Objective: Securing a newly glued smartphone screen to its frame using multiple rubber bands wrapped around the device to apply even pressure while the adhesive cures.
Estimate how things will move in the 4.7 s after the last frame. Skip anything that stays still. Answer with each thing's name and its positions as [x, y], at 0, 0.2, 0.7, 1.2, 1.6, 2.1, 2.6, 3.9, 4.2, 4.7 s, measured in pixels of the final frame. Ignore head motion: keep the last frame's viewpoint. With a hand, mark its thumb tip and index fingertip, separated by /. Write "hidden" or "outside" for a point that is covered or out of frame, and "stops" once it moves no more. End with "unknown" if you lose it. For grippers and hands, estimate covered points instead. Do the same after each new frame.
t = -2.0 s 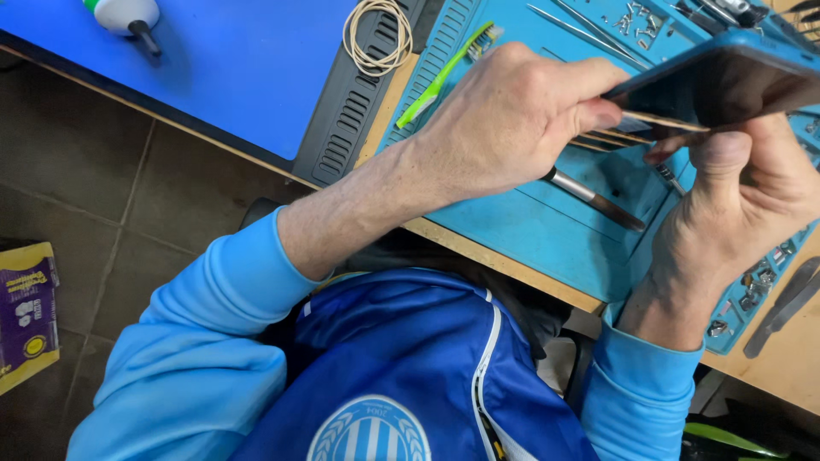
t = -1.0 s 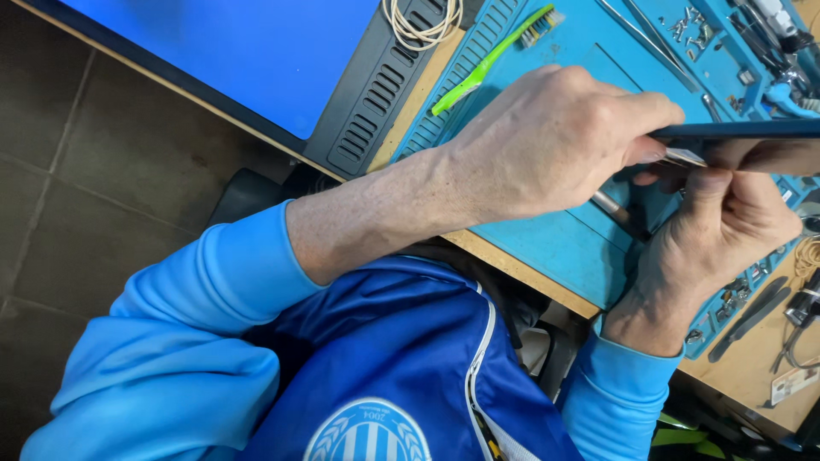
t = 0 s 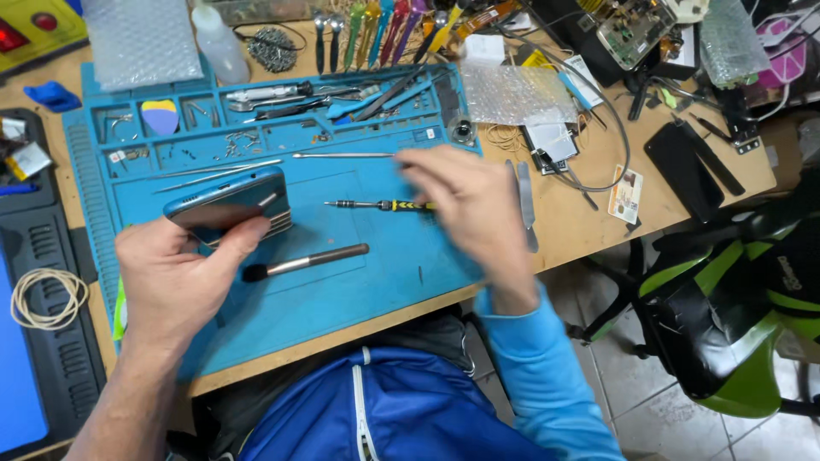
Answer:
blue smartphone: [233, 211] [254, 200] [344, 242] [346, 261] [316, 265] [314, 276] [328, 289] [306, 252] [292, 224] [288, 218]
tan rubber band: hidden [500, 140] [506, 119] [431, 208] [424, 203] [379, 230] [405, 256] [380, 272] [347, 248] [275, 197]
left hand: [259, 229]/[254, 225] [282, 220]/[290, 200] [361, 251]/[391, 247] [363, 257]/[385, 263] [328, 263]/[364, 269] [327, 278]/[361, 285] [349, 291]/[375, 289] [358, 257]/[384, 257] [310, 238]/[318, 211] [313, 211]/[312, 167]
right hand: [408, 183]/[400, 168] [497, 157]/[503, 149] [509, 126]/[511, 129] [459, 219]/[441, 203] [436, 223]/[428, 220] [397, 239]/[378, 239] [414, 259]/[406, 220] [417, 203]/[395, 185] [386, 188]/[371, 161] [310, 187]/[327, 194]

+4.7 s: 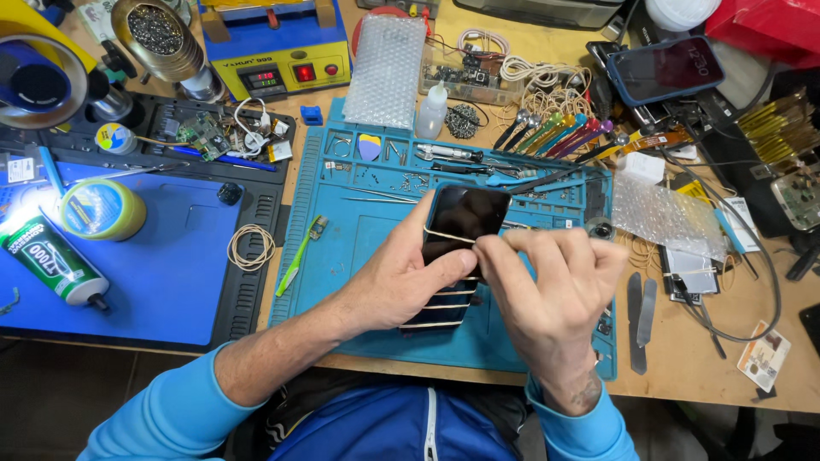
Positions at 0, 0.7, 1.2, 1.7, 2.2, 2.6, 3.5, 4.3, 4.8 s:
blue smartphone: [451, 256] [443, 268] [440, 259] [443, 213] [461, 240] [467, 247] [423, 252] [486, 241] [465, 273]
tan rubber band: [451, 237] [503, 265] [500, 283] [446, 219] [451, 250] [448, 259] hidden hidden hidden
tan rubber band: hidden hidden hidden hidden hidden hidden hidden [651, 249] [624, 233]
tan rubber band: hidden hidden hidden hidden hidden hidden hidden [645, 258] [604, 239]
tan rubber band: hidden hidden hidden hidden hidden hidden hidden [647, 260] [603, 241]
left hand: [476, 259]/[482, 224] [455, 274]/[464, 249] [486, 293]/[481, 287] [427, 215]/[443, 189] [420, 250]/[429, 236] [415, 259]/[430, 252] [401, 290]/[372, 290] [509, 272]/[512, 274] [479, 299]/[492, 299]
right hand: [482, 240]/[490, 250] [584, 340]/[571, 242] [529, 292]/[528, 224] [474, 219]/[477, 214] [479, 255]/[481, 257] [482, 260]/[485, 260] [465, 265]/[462, 257] [661, 246]/[667, 247] [638, 247]/[641, 253]

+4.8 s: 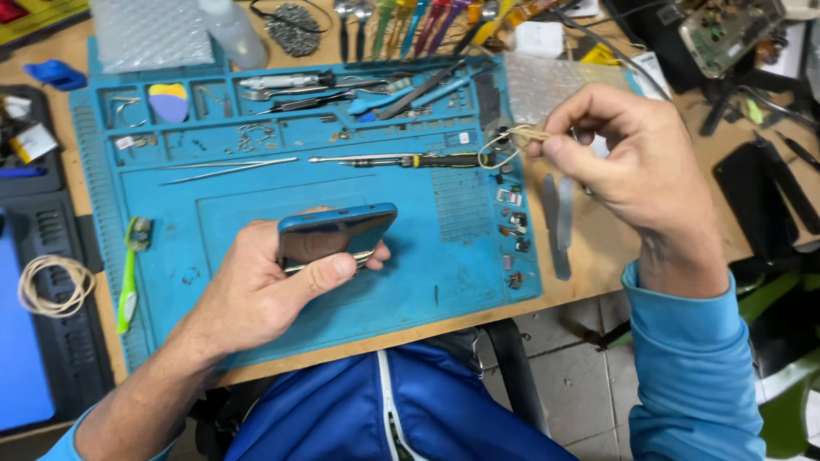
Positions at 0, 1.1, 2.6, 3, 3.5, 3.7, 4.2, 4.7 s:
blue smartphone: [336, 238] [283, 304] [320, 218] [332, 239] [332, 263] [367, 291] [217, 217] [275, 235]
brown and silver brush: [335, 261] [335, 261] [335, 261] [335, 261] [335, 261] [335, 261] [361, 185] [311, 186]
tan rubber band: [523, 134] [412, 238] [388, 310] [431, 265] [418, 300] [394, 301] [213, 205] [269, 224]
tan rubber band: [502, 147] hidden hidden hidden hidden hidden [359, 234] [359, 234]
tan rubber band: [497, 154] [367, 222] stops
left hand: [355, 269]/[382, 257] [288, 315]/[335, 318] [301, 242]/[326, 156] [394, 236]/[411, 221] [391, 295]/[438, 271] [363, 287]/[424, 267] [267, 251]/[261, 188] [238, 251]/[262, 189]
right hand: [541, 148]/[544, 156] [400, 275]/[407, 162] [384, 373]/[417, 256] [437, 303]/[465, 193] [456, 262]/[449, 250] [440, 250]/[439, 240] [372, 206]/[379, 185] [322, 220]/[329, 199]

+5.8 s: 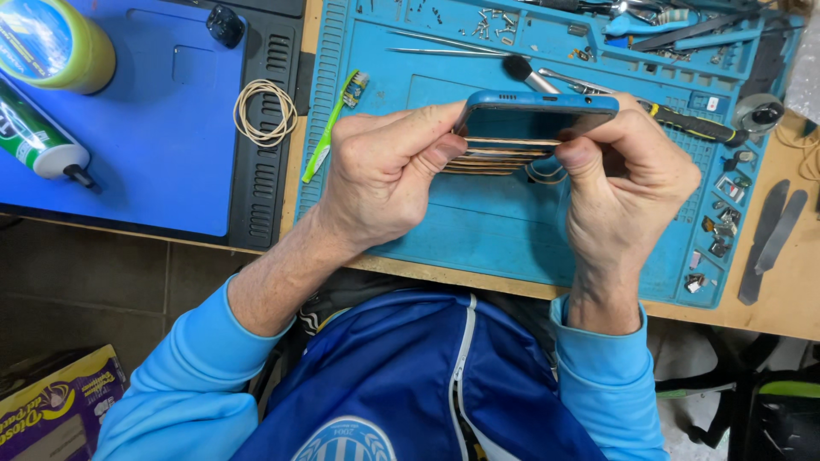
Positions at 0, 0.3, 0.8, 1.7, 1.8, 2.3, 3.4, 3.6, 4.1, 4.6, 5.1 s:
blue smartphone: [523, 131] [521, 129] [522, 128] [480, 126] [473, 132] [448, 193] [473, 262] [486, 295] [490, 218] [485, 292] [557, 165]
tan rubber band: [510, 141] [510, 139] [508, 141] [491, 121] [484, 126] [456, 176] hidden hidden hidden hidden hidden
tan rubber band: [545, 172] [545, 172] [545, 172] [545, 172] [545, 172] [549, 157] [612, 219] [535, 279] [614, 241] [540, 325] [639, 219]
left hand: [457, 143]/[473, 113] [457, 143]/[472, 113] [464, 156]/[476, 141] [490, 121]/[525, 86] [482, 127]/[518, 95] [447, 168]/[488, 143] [491, 258]/[521, 271] [525, 303]/[558, 278] [508, 202]/[542, 202] [516, 305]/[548, 294] [590, 155]/[690, 97]
right hand: [566, 145]/[563, 150] [563, 143]/[564, 152] [544, 153]/[544, 146] [577, 168]/[568, 175] [582, 163]/[569, 174] [576, 162]/[569, 178] [600, 285]/[677, 100] [532, 409]/[552, 142] [746, 356]/[787, 165] [527, 417]/[493, 367] [663, 264]/[756, 159]

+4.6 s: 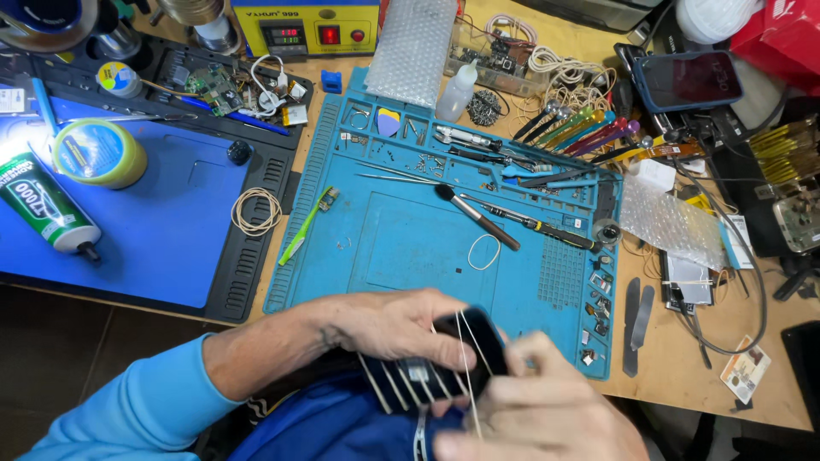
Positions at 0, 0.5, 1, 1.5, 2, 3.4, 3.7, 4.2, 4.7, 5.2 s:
blue smartphone: [436, 362] [478, 265] [495, 249] [490, 235] [468, 243] [477, 240] [476, 244] [474, 244] [470, 247] [447, 272]
tan rubber band: [469, 371] [528, 301] [532, 296] [522, 295] [464, 235] [476, 242] [473, 245] [473, 246] hidden hidden
left hand: [459, 370]/[485, 365] [499, 259]/[545, 230] [533, 285]/[572, 264] [543, 280]/[578, 271] [489, 272]/[500, 237] [435, 247]/[446, 227] [435, 249]/[451, 219] [434, 245]/[441, 221] [485, 262]/[483, 245] [444, 260]/[459, 242]
right hand: [464, 453]/[438, 409] [553, 334]/[614, 268] [530, 290]/[684, 242] [543, 289]/[662, 214] [524, 256]/[523, 221] [506, 261]/[504, 258] [511, 259]/[508, 238] [510, 252]/[505, 248] [500, 279]/[501, 274] [630, 284]/[638, 282]

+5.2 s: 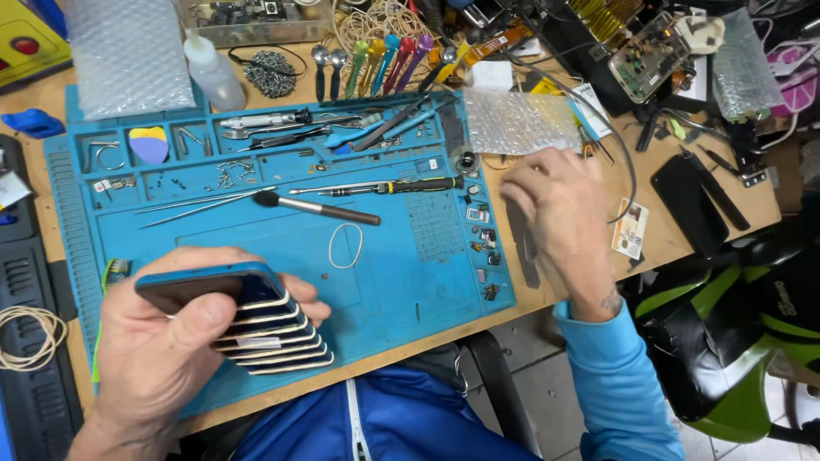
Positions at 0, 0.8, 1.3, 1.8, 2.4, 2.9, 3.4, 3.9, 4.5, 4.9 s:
blue smartphone: [243, 318] [331, 342] [278, 365] [286, 426] [307, 454] [321, 328] [316, 335] [330, 342] [280, 264] [296, 288]
tan rubber band: hidden [430, 271] [419, 310] [329, 367] [359, 395] [419, 297] [367, 364] [340, 365] [404, 271] [373, 272]
left hand: [224, 312]/[251, 269] [360, 311]/[384, 325] [310, 348]/[341, 343] [325, 406]/[353, 406] [360, 416]/[382, 399] [327, 337]/[333, 290] [367, 347]/[350, 348] [349, 348]/[352, 348] [369, 264]/[362, 235] [355, 302]/[360, 292]
right hand: [493, 197]/[501, 191] [446, 282]/[446, 272] [446, 322]/[441, 301] outside/[344, 233] [381, 388]/[379, 375] [418, 335]/[524, 201] [346, 435]/[419, 283] [356, 441]/[308, 449] [371, 300]/[455, 169] [435, 244]/[422, 176]

